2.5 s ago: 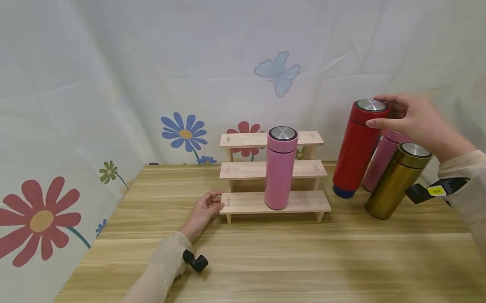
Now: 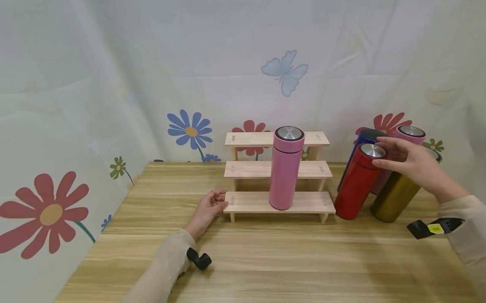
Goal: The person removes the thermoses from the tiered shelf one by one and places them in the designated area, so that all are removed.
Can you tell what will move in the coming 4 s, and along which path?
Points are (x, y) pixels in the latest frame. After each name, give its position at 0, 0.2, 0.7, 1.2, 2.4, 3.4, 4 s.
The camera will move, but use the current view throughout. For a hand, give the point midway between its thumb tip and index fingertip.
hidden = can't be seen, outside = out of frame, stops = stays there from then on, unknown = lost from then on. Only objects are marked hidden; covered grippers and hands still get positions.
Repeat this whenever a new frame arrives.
pink thermos: (286, 168) (286, 168) (286, 168) (286, 168) (285, 168) (287, 169) (306, 170)
right hand: (367, 152) (367, 146) (364, 133) (339, 131) (292, 147) (286, 149) (304, 148)

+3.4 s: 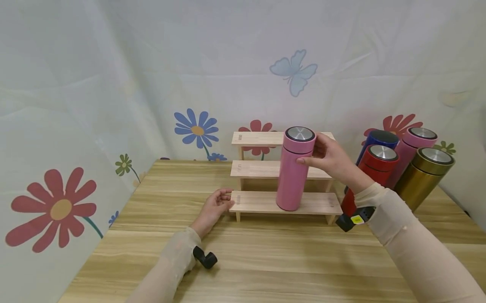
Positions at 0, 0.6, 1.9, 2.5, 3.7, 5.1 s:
pink thermos: (294, 169) (313, 170) (368, 181) (388, 196) (399, 202) (399, 202)
right hand: (293, 149) (313, 149) (372, 163) (392, 175) (406, 184) (406, 184)

